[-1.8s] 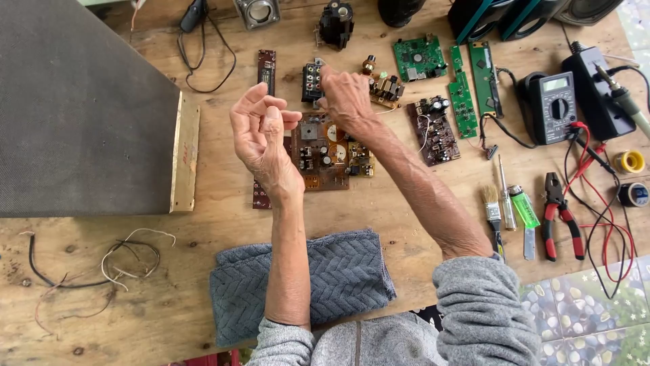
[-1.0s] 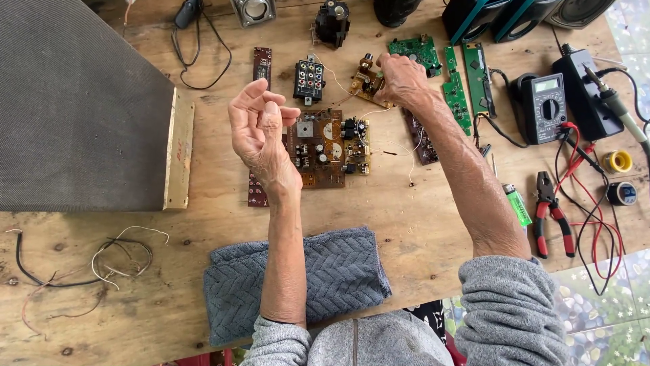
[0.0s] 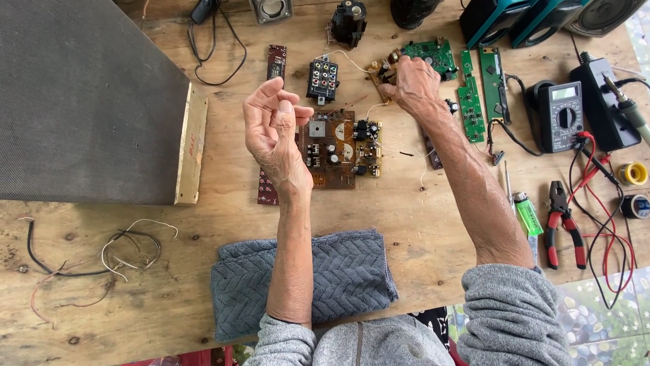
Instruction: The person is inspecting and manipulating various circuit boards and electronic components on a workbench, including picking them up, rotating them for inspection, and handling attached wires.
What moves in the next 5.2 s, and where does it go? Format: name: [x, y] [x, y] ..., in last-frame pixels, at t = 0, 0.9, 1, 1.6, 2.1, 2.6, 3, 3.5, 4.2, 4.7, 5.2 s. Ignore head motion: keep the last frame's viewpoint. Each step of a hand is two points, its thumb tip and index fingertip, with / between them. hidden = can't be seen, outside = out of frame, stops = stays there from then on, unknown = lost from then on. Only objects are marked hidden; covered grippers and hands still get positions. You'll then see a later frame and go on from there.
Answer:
right hand: [381, 86]/[402, 71] [341, 49]/[335, 53] [346, 48]/[338, 49] [350, 59]/[349, 56] [349, 60]/[349, 58] [347, 62]/[349, 60] [347, 62]/[346, 58] [350, 58]/[344, 53] [347, 51]/[349, 58] [345, 56]/[344, 59] [344, 45]/[348, 54]

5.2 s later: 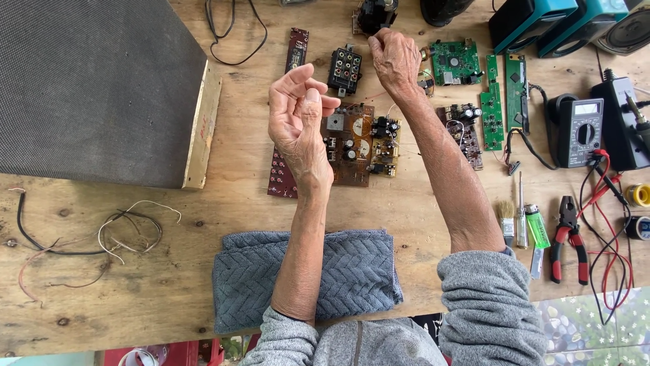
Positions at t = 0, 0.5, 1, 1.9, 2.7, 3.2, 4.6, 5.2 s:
left hand: [313, 91]/[308, 75] [311, 90]/[306, 74] [319, 86]/[309, 74] [327, 87]/[331, 84] [327, 90]/[332, 84] [319, 88]/[322, 84] [336, 90]/[336, 86] [336, 91]/[336, 84]
right hand: [372, 36]/[374, 45] [369, 30]/[380, 43] [437, 45]/[436, 45] [426, 64]/[428, 63] [412, 92]/[417, 75] [364, 77]/[368, 62] [434, 66]/[434, 60] [473, 64]/[470, 62]

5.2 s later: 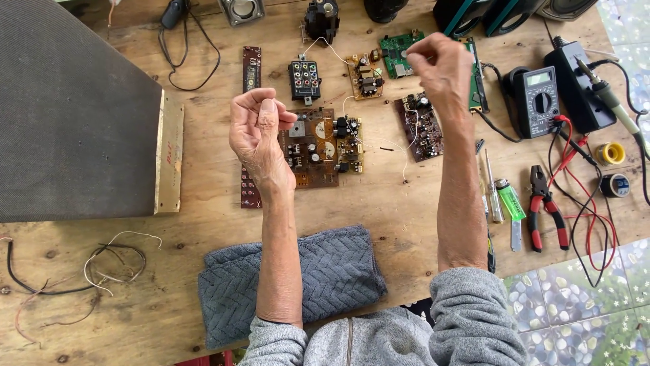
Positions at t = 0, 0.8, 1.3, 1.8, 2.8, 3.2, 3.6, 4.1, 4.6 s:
left hand: [270, 102]/[270, 96] [352, 134]/[347, 140] [355, 131]/[357, 138] [359, 119]/[352, 135] [345, 136]/[344, 147] [349, 141]/[346, 142] [361, 135]/[336, 147] [345, 136]/[350, 145] [346, 131]/[351, 143]
right hand: [412, 55]/[409, 53] [336, 136]/[341, 121] [333, 133]/[341, 116] [334, 130]/[338, 110] [331, 130]/[338, 111] [332, 132]/[339, 112] stops

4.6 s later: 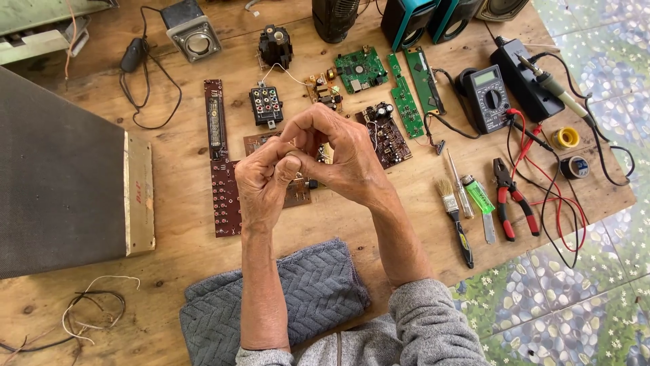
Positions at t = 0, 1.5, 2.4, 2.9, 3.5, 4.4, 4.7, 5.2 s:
left hand: [294, 155]/[304, 165] [296, 154]/[303, 162] [291, 150]/[299, 160] [290, 148]/[300, 156] [289, 153]/[297, 144] [288, 153]/[291, 146] [220, 151]/[202, 138] [192, 156]/[185, 145]
right hand: [278, 158]/[284, 137] [278, 153]/[279, 133] [277, 151]/[283, 131] [275, 150]/[281, 129] [282, 141]/[280, 135] [277, 150]/[293, 136] [318, 96]/[323, 98] [331, 100]/[324, 87]

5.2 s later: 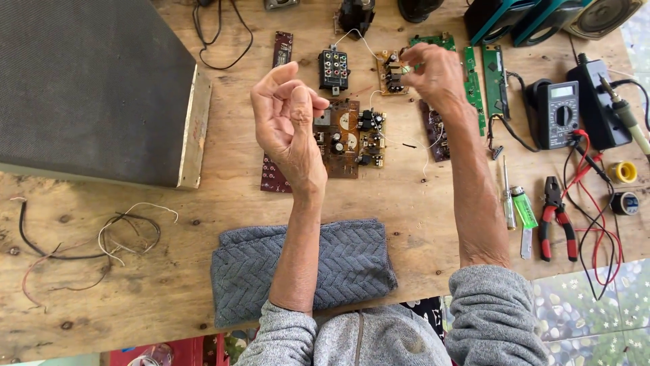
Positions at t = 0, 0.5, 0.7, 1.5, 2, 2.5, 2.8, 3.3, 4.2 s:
square green circuit board: [433, 47] [433, 47] [433, 47] [433, 47] [430, 55] [425, 65] stops
left hand: [301, 91]/[295, 77] [303, 90]/[302, 76] [306, 89]/[301, 74] [316, 86]/[315, 76] [317, 87]/[317, 76] [319, 87]/[318, 75] [324, 86]/[326, 75] [350, 102]/[354, 145] [313, 100]/[332, 115]
right hand: [405, 77]/[402, 61] [388, 97]/[393, 50] [383, 94]/[390, 52] [385, 75]/[394, 46] [419, 86]/[425, 65] [412, 89]/[417, 75] [421, 73]/[422, 64] [383, 107]/[388, 99] [422, 101]/[428, 95]

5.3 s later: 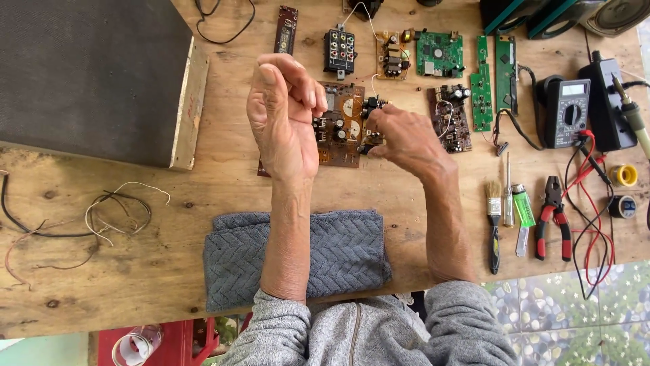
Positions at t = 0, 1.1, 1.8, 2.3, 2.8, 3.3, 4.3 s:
dark brown circuit board with white wire: [450, 118] [450, 118] [450, 118] [450, 118] [450, 118] [450, 118] [455, 99]
left hand: [268, 73]/[299, 81] [296, 67]/[318, 76] [285, 63]/[310, 65] [294, 63]/[316, 73] [301, 63]/[321, 72] stops
right hand: [367, 156]/[371, 129] [390, 146]/[392, 134] [484, 107]/[488, 105] [454, 133]/[457, 129] [445, 135]/[450, 129] [448, 136]/[454, 133] [467, 96]/[461, 96]

